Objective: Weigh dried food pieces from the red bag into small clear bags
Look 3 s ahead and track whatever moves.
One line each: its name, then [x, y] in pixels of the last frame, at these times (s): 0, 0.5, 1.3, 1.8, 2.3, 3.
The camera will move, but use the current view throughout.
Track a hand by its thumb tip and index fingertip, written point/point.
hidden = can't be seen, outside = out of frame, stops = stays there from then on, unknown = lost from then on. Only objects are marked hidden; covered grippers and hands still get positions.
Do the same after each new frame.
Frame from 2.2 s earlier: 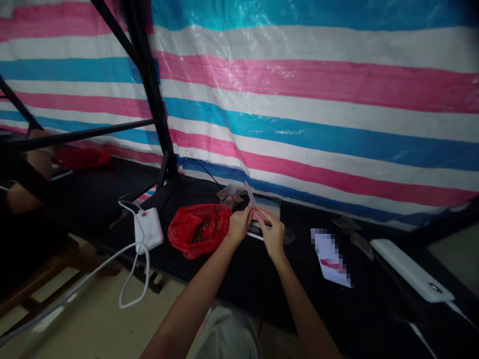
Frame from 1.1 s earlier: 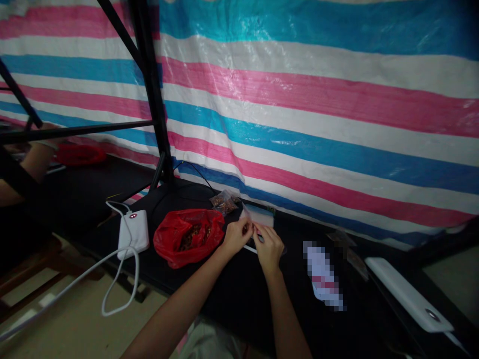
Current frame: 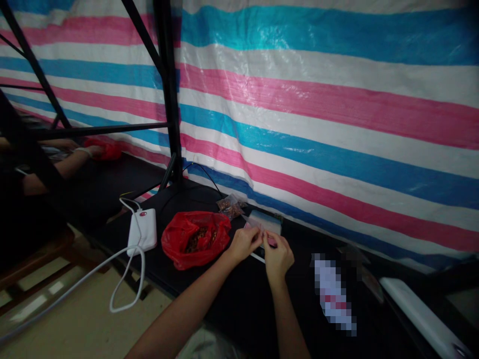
small clear zip bag: [256, 228] [257, 227] [266, 226] [260, 232] [263, 237] [264, 233]
left hand: [261, 237]/[259, 241] [262, 235]/[265, 237] [258, 232]/[256, 237] [259, 242]/[262, 242] [269, 257]/[270, 230] [267, 244]/[268, 225]

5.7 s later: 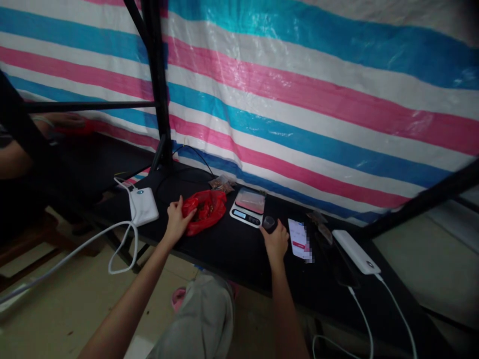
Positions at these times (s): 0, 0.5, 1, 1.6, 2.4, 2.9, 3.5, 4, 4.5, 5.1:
red plastic bag of dried food: [204, 210] [204, 211] [203, 211] [195, 214] [195, 215] [194, 220] [200, 216] [195, 212] [191, 209] [191, 209]
small clear plastic cup: [269, 223] [259, 220] [205, 221] [203, 221] [205, 219] [210, 221] [216, 219] [227, 213] [277, 210] [274, 191]
left hand: [194, 209]/[186, 198] [187, 209]/[189, 205] [206, 210]/[200, 190] [194, 200]/[194, 201] [199, 200]/[200, 205] [195, 206]/[196, 208] [206, 201]/[208, 201] [191, 197]/[189, 184] [260, 211]/[262, 193] [269, 204]/[271, 192]
right hand: [265, 224]/[277, 218] [251, 218]/[259, 212] [202, 226]/[207, 219] [201, 227]/[204, 218] [202, 222]/[206, 214] [209, 225]/[214, 219] [213, 222]/[217, 214] [225, 217]/[228, 208] [275, 212]/[279, 206] [274, 195]/[273, 187]

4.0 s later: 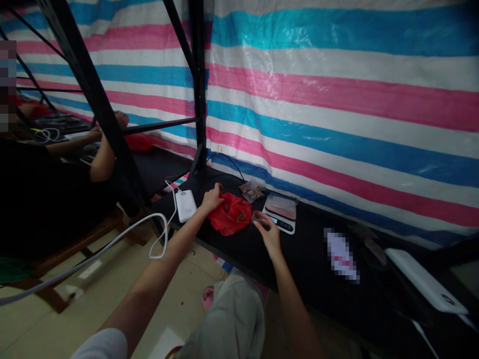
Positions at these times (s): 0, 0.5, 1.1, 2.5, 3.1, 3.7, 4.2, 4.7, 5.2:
red plastic bag of dried food: [230, 213] [229, 210] [229, 210] [229, 210] [224, 221] [234, 222] [238, 221] [238, 222] [240, 226]
small clear plastic cup: [258, 217] [311, 218] [307, 199] [263, 216] [239, 227] [249, 222] [251, 223] stops
left hand: [224, 200]/[223, 188] [292, 218]/[294, 200] [303, 212]/[304, 199] [255, 208]/[266, 191] [242, 205]/[238, 204] [245, 201]/[245, 204] [251, 202]/[251, 204] [242, 203]/[243, 208] [246, 208]/[246, 211]
right hand: [257, 221]/[259, 213] [309, 220]/[314, 214] [308, 202]/[307, 194] [264, 220]/[265, 211] [238, 231]/[240, 225] [249, 228]/[250, 221] [249, 227]/[252, 220] [252, 228]/[254, 220] [262, 220]/[257, 218]

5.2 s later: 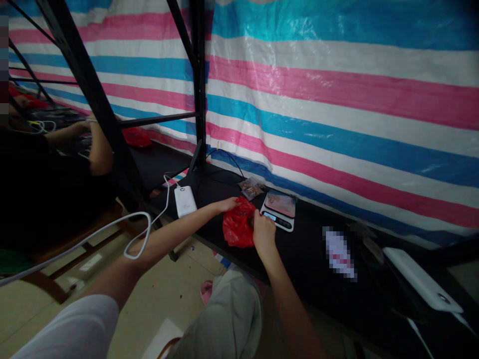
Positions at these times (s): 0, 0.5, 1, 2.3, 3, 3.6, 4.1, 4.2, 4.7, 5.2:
red plastic bag of dried food: [239, 222] [245, 222] [241, 216] [227, 213] [229, 213] [226, 210] stops
small clear plastic cup: [252, 220] [257, 218] [255, 216] [272, 221] [271, 221] [303, 212] [306, 201] [307, 196] [304, 190] [310, 192]
left hand: [245, 205]/[246, 207] [247, 201]/[248, 203] [243, 196]/[242, 197] [252, 222]/[248, 218] [247, 235]/[250, 228] [283, 208]/[285, 194] [295, 206]/[297, 194] [297, 204]/[299, 192] [299, 200]/[299, 194] [290, 201]/[290, 189]
right hand: [261, 217]/[256, 215] [260, 224]/[257, 216] [253, 220]/[259, 214] [268, 224]/[274, 216] [268, 224]/[273, 217] [299, 214]/[305, 208] [306, 205]/[308, 197] [307, 201]/[308, 193] [308, 190]/[301, 186] [313, 196]/[307, 188]

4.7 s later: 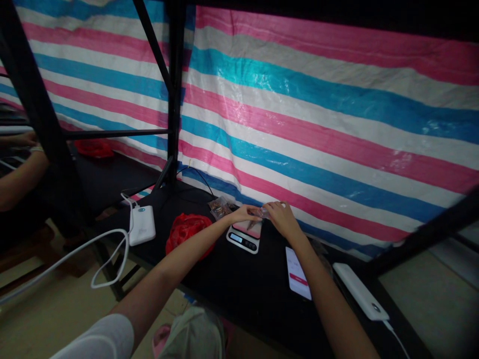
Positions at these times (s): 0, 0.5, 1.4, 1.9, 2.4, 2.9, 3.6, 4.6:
red plastic bag of dried food: [189, 234] [189, 234] [186, 247] [197, 261] [204, 261] [207, 257] [202, 241] [200, 240]
small clear plastic cup: [266, 211] [271, 214] [192, 242] [212, 257] [219, 256] [225, 253] [242, 244] [270, 223]
left hand: [262, 221]/[263, 215] [256, 222]/[257, 210] [200, 233]/[209, 227] [202, 237]/[201, 237] [207, 237]/[205, 236] [218, 234]/[215, 231] [196, 218]/[198, 217] [256, 227]/[261, 208]
right hand: [270, 212]/[264, 208] [273, 218]/[269, 210] [191, 242]/[194, 237] [211, 260]/[217, 249] [224, 256]/[223, 255] [223, 254]/[226, 248] [242, 247]/[244, 238] [270, 226]/[272, 220]

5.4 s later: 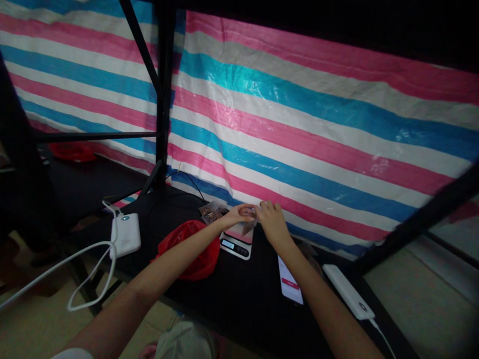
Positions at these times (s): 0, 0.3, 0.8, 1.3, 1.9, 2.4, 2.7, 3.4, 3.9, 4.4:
small clear zip bag: [245, 221] [241, 221] [239, 229] stops
red plastic bag of dried food: [189, 249] [189, 249] [189, 249] [177, 258] [193, 271] [200, 276] [199, 275] [187, 282] [193, 264] [198, 260]
small clear plastic cup: [257, 211] [267, 209] [264, 254] [190, 264] [196, 273] [214, 278] [210, 272] [200, 274] [205, 264] [209, 264]
left hand: [254, 221]/[255, 207] [249, 215]/[252, 206] [241, 227]/[249, 206] [196, 245]/[202, 244] [201, 242]/[205, 234] [198, 241]/[198, 244] [195, 238]/[197, 239] [188, 249]/[187, 248] [201, 231]/[203, 226] [201, 226]/[207, 224]
right hand: [259, 212]/[255, 210] [268, 213]/[264, 205] [262, 262]/[267, 251] [188, 271]/[195, 254] [192, 277]/[199, 264] [215, 282]/[219, 271] [211, 277]/[213, 269] [201, 278]/[201, 266] [203, 268]/[208, 257] [206, 264]/[211, 255]

